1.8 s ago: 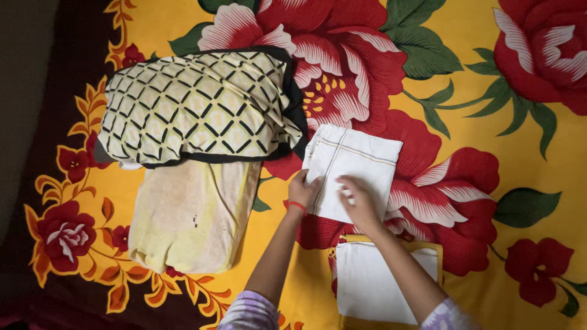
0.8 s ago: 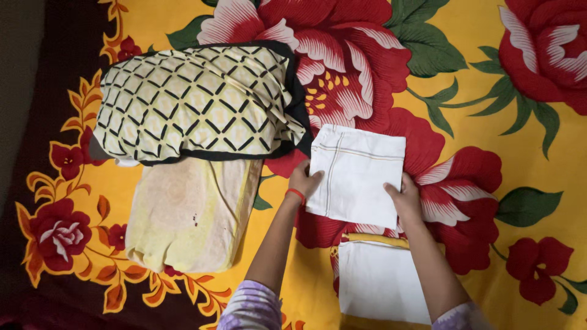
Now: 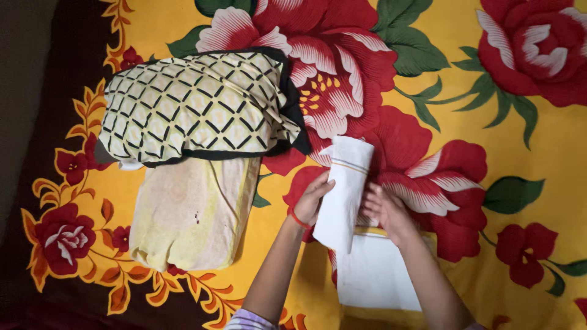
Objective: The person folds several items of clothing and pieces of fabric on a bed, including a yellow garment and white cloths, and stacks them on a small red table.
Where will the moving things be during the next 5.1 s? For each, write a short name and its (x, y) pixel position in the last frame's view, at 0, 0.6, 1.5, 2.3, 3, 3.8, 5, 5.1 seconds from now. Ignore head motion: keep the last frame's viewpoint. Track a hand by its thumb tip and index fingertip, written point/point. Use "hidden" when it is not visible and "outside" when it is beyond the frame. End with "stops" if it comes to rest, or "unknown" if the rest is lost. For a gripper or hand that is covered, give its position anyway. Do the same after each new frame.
white cloth with striped border: (344, 192) (384, 261) (395, 268) (389, 275) (393, 289) outside outside outside
stack of folded yellow and white clothes: (379, 273) (379, 273) (379, 273) (384, 280) (392, 298) outside outside outside
left hand: (333, 183)/(342, 171) (367, 246)/(376, 234) (358, 253)/(350, 238) (356, 274)/(345, 266) (360, 286)/(355, 268) outside outside outside
right hand: (379, 191)/(373, 184) (415, 265)/(410, 242) (428, 290)/(426, 286) (419, 282)/(419, 275) (428, 300)/(426, 285) outside outside outside

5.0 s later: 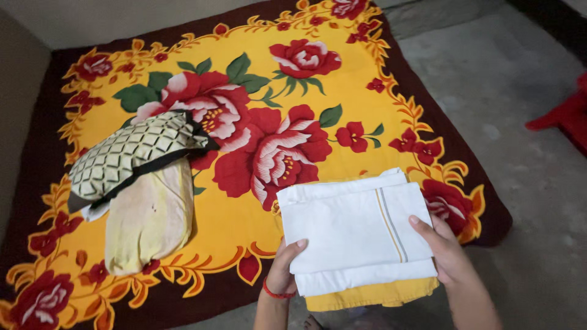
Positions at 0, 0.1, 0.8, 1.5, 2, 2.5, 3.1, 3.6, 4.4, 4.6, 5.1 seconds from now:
white cloth with striped border: (356, 227) (350, 237) outside hidden hidden hidden hidden hidden hidden hidden outside
stack of folded yellow and white clothes: (358, 240) (356, 245) (450, 274) outside outside outside outside outside outside outside outside
left hand: (303, 242)/(312, 220) (301, 245)/(311, 223) (368, 251)/(383, 234) (572, 236)/(575, 220) outside outside outside outside outside outside outside
right hand: (415, 220)/(402, 211) (416, 226)/(402, 217) (503, 266)/(479, 254) outside outside outside outside outside outside outside outside

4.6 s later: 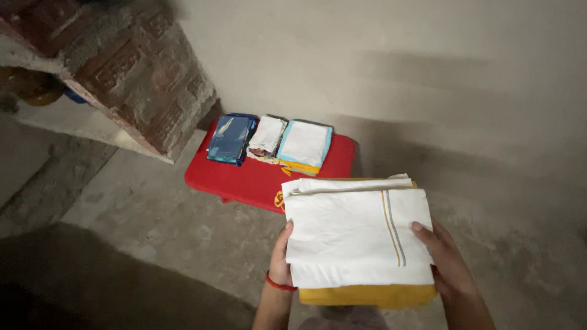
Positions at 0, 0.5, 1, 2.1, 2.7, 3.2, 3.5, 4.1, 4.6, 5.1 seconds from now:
white cloth with striped border: (358, 229) (318, 34) (298, 38) (305, 52) (295, 31) stops
stack of folded yellow and white clothes: (360, 242) (320, 37) (300, 38) (306, 52) (296, 31) stops
left hand: (289, 224)/(313, 214) (300, 167)/(311, 164) (304, 144)/(299, 139) (314, 125)/(306, 124) (323, 106)/(305, 103) (330, 110)/(309, 109) (328, 113)/(307, 108) (311, 90)/(294, 82) (297, 77)/(283, 67) (290, 86)/(276, 77)
right hand: (414, 224)/(410, 218) (386, 142)/(381, 142) (347, 109)/(345, 113) (336, 92)/(333, 87) (328, 97)/(320, 86) (326, 104)/(317, 90) (326, 103)/(317, 91) (313, 77)/(306, 62) (299, 73)/(290, 54) (290, 79)/(280, 63)

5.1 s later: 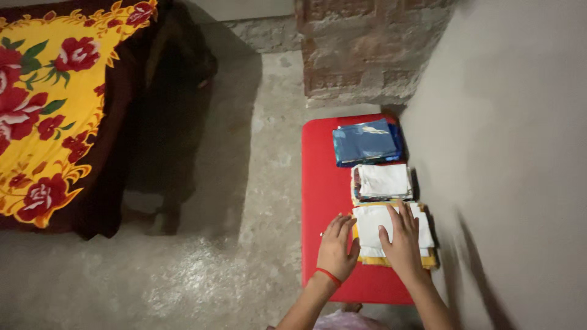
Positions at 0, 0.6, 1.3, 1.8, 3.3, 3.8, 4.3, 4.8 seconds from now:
left hand: (356, 241)/(353, 220) (257, 273)/(254, 253) (125, 326)/(121, 310) (73, 325)/(62, 314) outside outside outside outside
right hand: (380, 228)/(390, 205) (303, 252)/(309, 227) (195, 276)/(191, 250) (143, 268)/(135, 244) outside outside outside outside

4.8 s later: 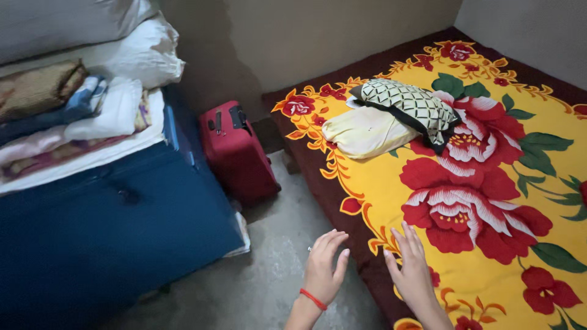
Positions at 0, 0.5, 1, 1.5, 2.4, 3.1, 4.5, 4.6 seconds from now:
diamond-patterned pillowcase with black trim: (409, 107) (409, 107) (409, 107) (409, 107) (409, 107) (402, 107) (404, 125) (406, 123)
grey pillow: hidden hidden hidden (359, 103) (359, 103) (358, 101) (356, 128) (357, 126)
left hand: (346, 252)/(346, 236) (336, 165)/(335, 153) (334, 127)/(334, 118) (340, 88)/(343, 82) (363, 97)/(363, 92) (359, 99)/(356, 107) (366, 101)/(370, 99) (372, 97)/(374, 92)
right hand: (388, 252)/(395, 230) (371, 172)/(377, 154) (367, 133)/(373, 119) (365, 101)/(373, 89) (408, 112)/(418, 104) (420, 119)/(422, 121) (390, 96)/(391, 94) (388, 92)/(391, 87)

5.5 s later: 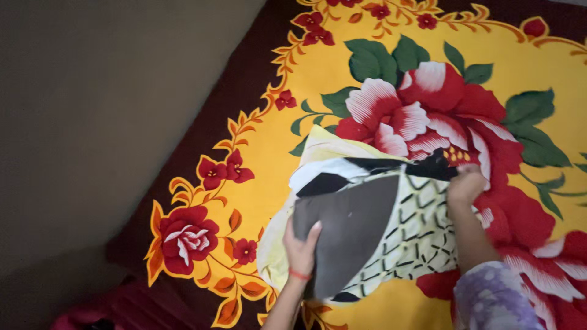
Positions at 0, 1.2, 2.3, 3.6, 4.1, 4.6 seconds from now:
diamond-patterned pillowcase with black trim: (413, 225) (396, 232) outside outside outside outside
grey pillow: (347, 229) (310, 235) (363, 242) (443, 319) stops
left hand: (318, 224)/(303, 212) (284, 235)/(282, 233) (306, 195)/(292, 200) outside outside outside
right hand: (461, 171)/(458, 167) (453, 219)/(439, 222) outside outside outside outside

